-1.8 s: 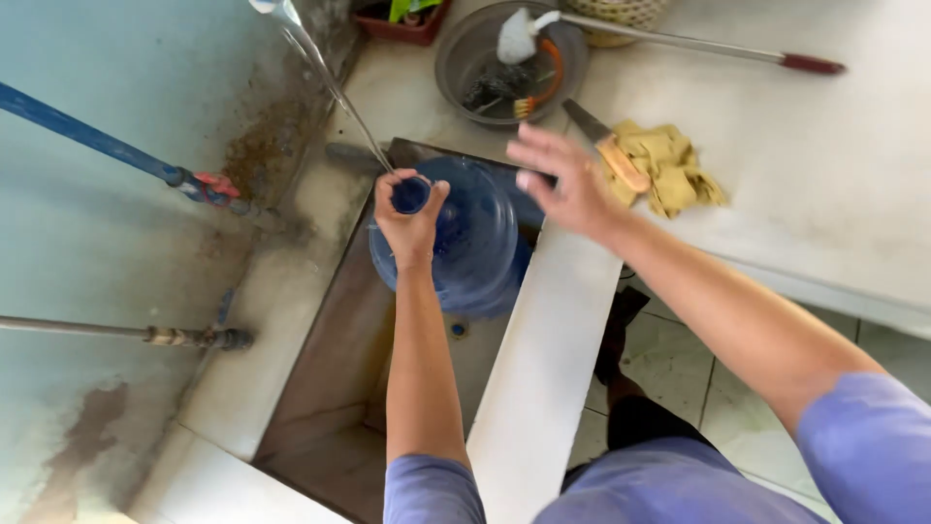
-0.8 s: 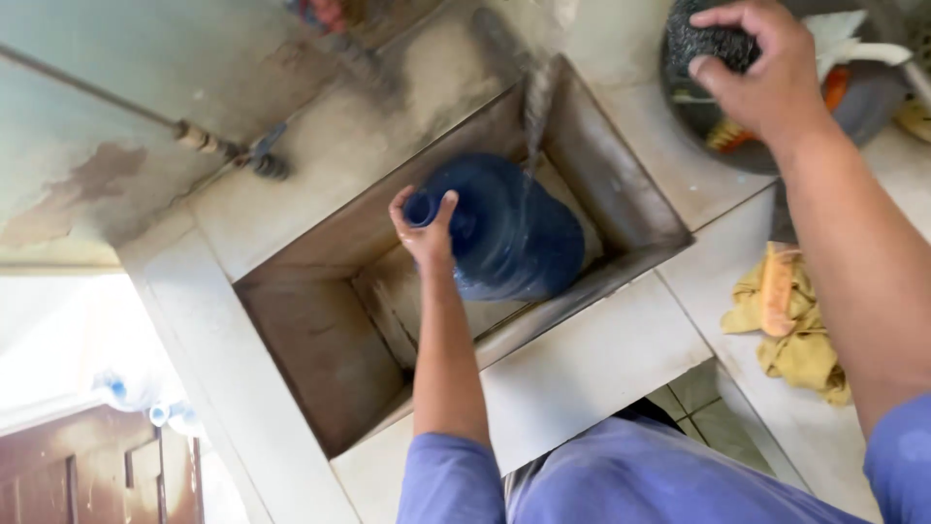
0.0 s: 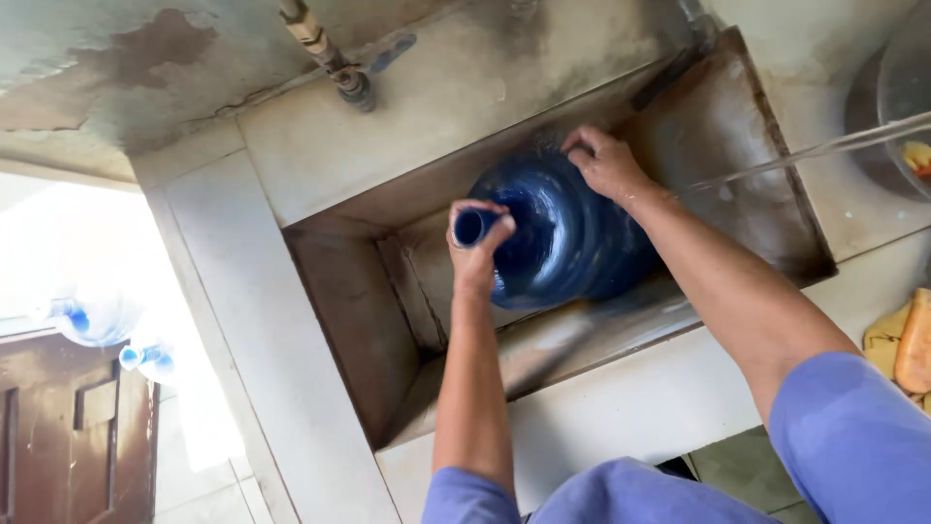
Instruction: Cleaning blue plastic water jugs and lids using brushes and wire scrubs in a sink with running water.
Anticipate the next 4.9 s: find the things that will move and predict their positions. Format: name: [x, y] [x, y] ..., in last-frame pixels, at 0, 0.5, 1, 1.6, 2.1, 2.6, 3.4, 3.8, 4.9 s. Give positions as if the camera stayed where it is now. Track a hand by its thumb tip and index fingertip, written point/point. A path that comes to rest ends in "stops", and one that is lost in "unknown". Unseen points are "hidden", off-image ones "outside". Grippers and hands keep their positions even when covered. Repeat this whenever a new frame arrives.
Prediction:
blue plastic water jug: [560, 229] [581, 219] [617, 225] [633, 238] [609, 242] [596, 244] [570, 224] [589, 238] [623, 257]
steel wire scrubber: [557, 146] [581, 135] [652, 176] [647, 190] [596, 189] [627, 216] [591, 152] [584, 148] [555, 238]
left hand: [509, 226]/[483, 216] [564, 211]/[537, 197] [631, 205]/[595, 195] [665, 253]/[640, 227] [638, 277]/[627, 244] [622, 283]/[611, 250] [550, 221]/[521, 208] [602, 246]/[578, 217] [671, 271]/[670, 228]
right hand: [574, 169]/[570, 160] [600, 170]/[603, 145] [646, 215]/[637, 205] [645, 216]/[636, 202] [605, 210]/[600, 203] [638, 235]/[634, 229] [600, 186]/[602, 174] [601, 162]/[601, 150] [583, 230]/[570, 225]

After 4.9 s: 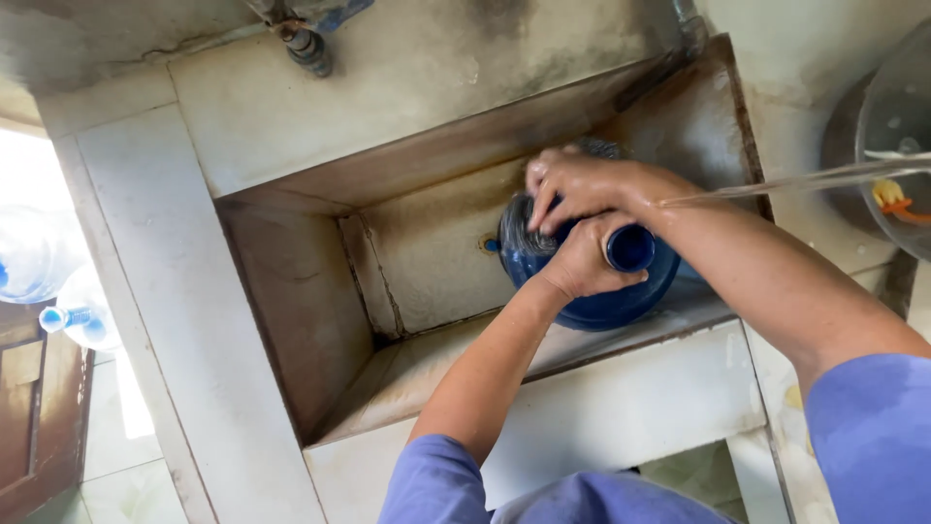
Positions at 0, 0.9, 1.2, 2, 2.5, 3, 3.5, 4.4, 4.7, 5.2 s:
blue plastic water jug: [594, 255] [514, 245] [524, 237] [530, 231] [578, 235] [553, 227] [527, 228] [517, 237] [529, 243] [517, 248]
steel wire scrubber: [527, 226] [551, 189] [598, 160] [534, 204] [807, 148] [854, 133] [852, 114] [551, 155] [529, 195] [571, 165]
left hand: [641, 275]/[647, 230] [423, 228]/[420, 236] [390, 227]/[402, 232] [404, 210]/[405, 217] [522, 227]/[498, 203] [457, 185]/[434, 193] [400, 200]/[406, 212] [393, 241]/[390, 239] [387, 233]/[394, 246] [367, 239]/[375, 244]
right hand: [556, 221]/[544, 213] [539, 232]/[541, 198] [581, 162]/[574, 160] [540, 208]/[544, 205] [844, 150]/[851, 128] [845, 139]/[868, 123] [802, 170]/[817, 110] [540, 160]/[534, 159] [471, 209]/[461, 183] [561, 185]/[553, 171]

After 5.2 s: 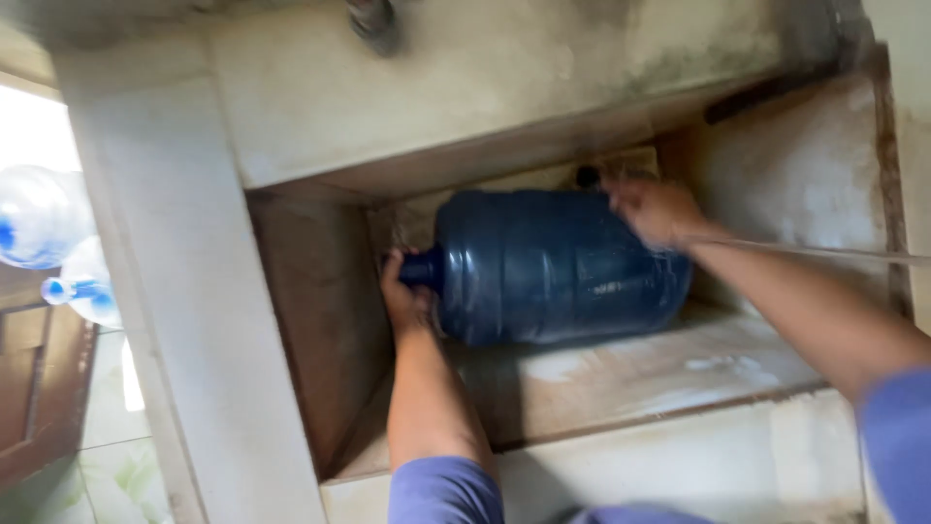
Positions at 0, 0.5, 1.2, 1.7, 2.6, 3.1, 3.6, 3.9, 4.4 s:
blue plastic water jug: [556, 266] [560, 254] [552, 257] [553, 256] [556, 271] [561, 259] [562, 257] [548, 262] [534, 283]
steel wire scrubber: [628, 182] [615, 179] [617, 226] [660, 192] [560, 227] [613, 212] [646, 195] [674, 204] [645, 202]
left hand: [392, 243]/[399, 249] [405, 236]/[416, 240] [397, 235]/[406, 244] [398, 227]/[406, 230] [393, 239]/[409, 249] [400, 226]/[409, 232] [406, 229]/[412, 230] [391, 247]/[404, 255] [391, 277]/[403, 285]
right hand: [615, 202]/[605, 186] [621, 189]/[608, 187] [576, 250]/[561, 216] [645, 208]/[626, 192] [496, 257]/[481, 243] [550, 236]/[533, 211] [646, 201]/[646, 211] [644, 220]/[627, 201] [614, 230]/[600, 209]

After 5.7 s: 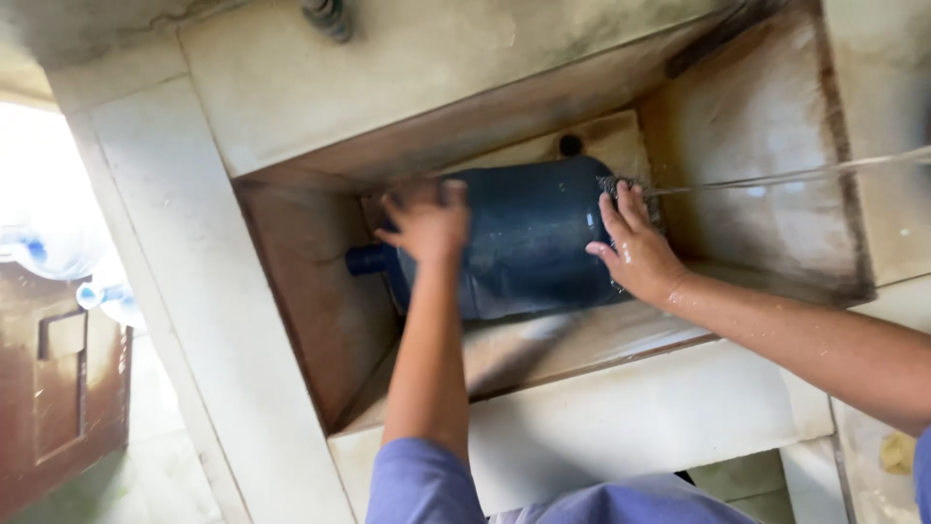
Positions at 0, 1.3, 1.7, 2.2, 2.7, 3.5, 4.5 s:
blue plastic water jug: [512, 240] [504, 255] [502, 256] [501, 245] [496, 242] [518, 271] [520, 257]
steel wire scrubber: [623, 201] [545, 169] [574, 174] [590, 170] [598, 181] outside [564, 144]
left hand: [457, 186]/[416, 169] [464, 213]/[442, 200] [461, 210]/[439, 198] [517, 182]/[514, 178] [513, 180]/[510, 168] [607, 232]/[593, 192] [556, 192]/[540, 162]
right hand: [590, 249]/[605, 194] [536, 159]/[539, 161] [545, 153]/[536, 160] [567, 147]/[556, 145] [577, 154]/[574, 154] [916, 91]/outside [567, 144]/[569, 136]

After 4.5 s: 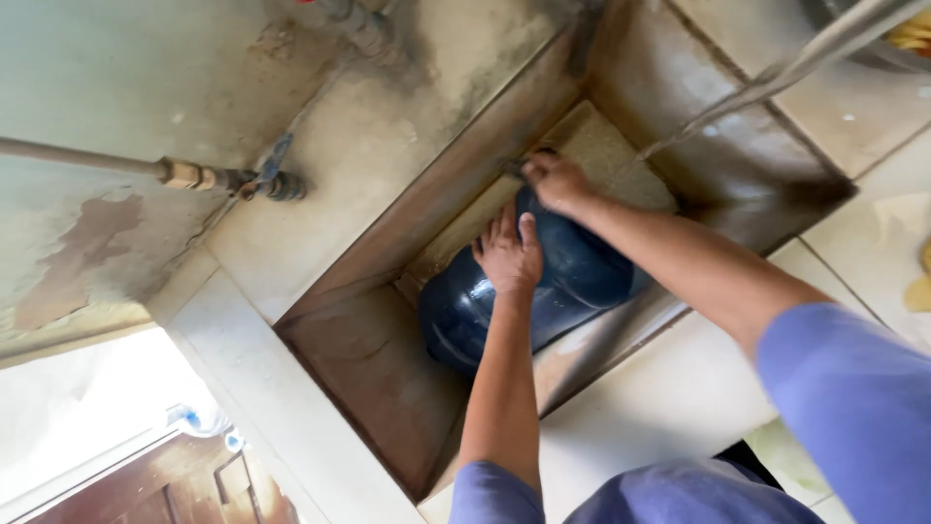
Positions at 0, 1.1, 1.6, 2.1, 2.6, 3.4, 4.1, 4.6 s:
blue plastic water jug: [527, 284] [515, 288] [523, 284] [517, 279] [515, 283] [539, 269] [543, 264] [538, 260]
steel wire scrubber: [527, 167] [524, 190] [525, 215] [513, 209] [513, 238] [496, 215] [537, 220] [514, 239]
left hand: [528, 217]/[506, 198] [515, 220]/[505, 206] [475, 255]/[467, 248] [474, 251]/[468, 244] [481, 253]/[476, 245] [456, 271]/[455, 265] [488, 255]/[462, 247] [468, 255]/[461, 245]
right hand: [528, 166]/[528, 157] [541, 203]/[530, 191] [546, 233]/[528, 230] [515, 246]/[498, 222] [514, 264]/[495, 243] [487, 241]/[492, 235] [554, 249]/[530, 228] [524, 272]/[499, 254]

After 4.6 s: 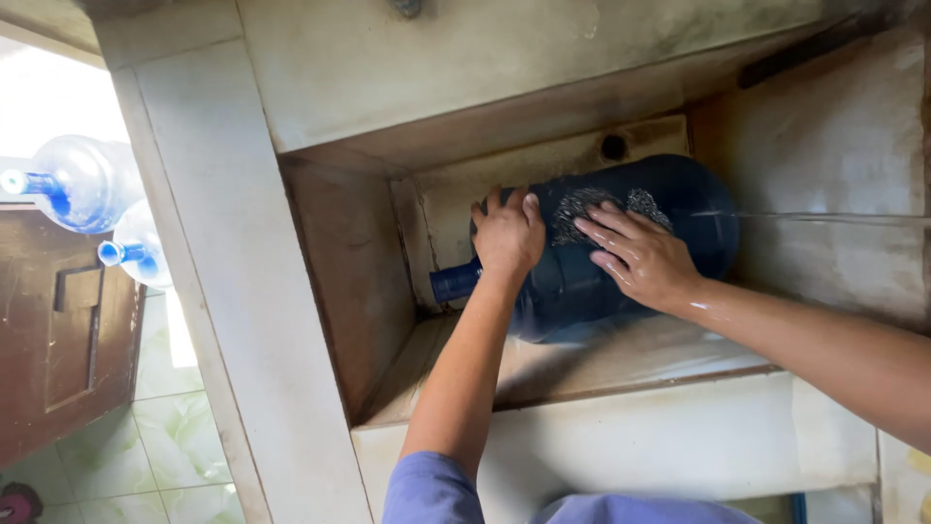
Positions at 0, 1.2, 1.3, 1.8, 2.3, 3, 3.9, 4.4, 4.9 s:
blue plastic water jug: [596, 247] [610, 248] [603, 247] [569, 235] [543, 248] [554, 251] [540, 254] [539, 249] [587, 254]
steel wire scrubber: [604, 214] [560, 172] [604, 165] [730, 271] [606, 157] [610, 214] [642, 191] [649, 283] [675, 164]
left hand: [532, 199]/[523, 185] [496, 193]/[499, 192] [526, 203]/[475, 199] [529, 230]/[493, 161] [560, 219]/[541, 191] [551, 215]/[539, 189] [552, 182]/[549, 176] [555, 180]/[553, 174] [592, 182]/[589, 157]
right hand: [590, 253]/[576, 220] [540, 172]/[549, 172] [584, 159]/[597, 146] [680, 238]/[720, 225] [617, 169]/[611, 164] [605, 253]/[590, 233] [640, 199]/[642, 193] [636, 254]/[626, 253] [669, 185]/[662, 162]

